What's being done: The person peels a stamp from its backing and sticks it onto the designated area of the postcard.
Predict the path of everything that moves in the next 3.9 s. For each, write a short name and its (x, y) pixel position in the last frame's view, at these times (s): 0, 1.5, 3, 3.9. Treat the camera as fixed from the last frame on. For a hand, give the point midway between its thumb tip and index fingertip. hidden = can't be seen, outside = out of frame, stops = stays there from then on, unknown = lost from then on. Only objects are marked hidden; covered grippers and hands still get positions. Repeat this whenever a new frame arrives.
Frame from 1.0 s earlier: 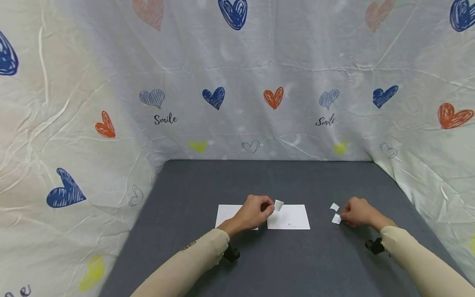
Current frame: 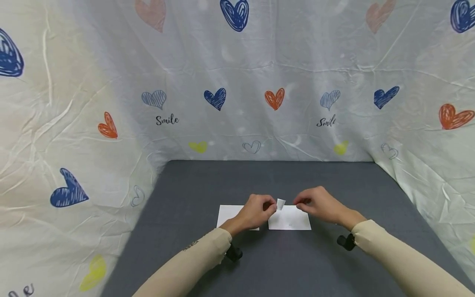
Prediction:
blue postage stamp: (281, 204) (284, 205) (302, 209) (302, 210)
left hand: (262, 205) (266, 199) (283, 202) (282, 204)
right hand: (279, 205) (272, 201) (291, 205) (291, 205)

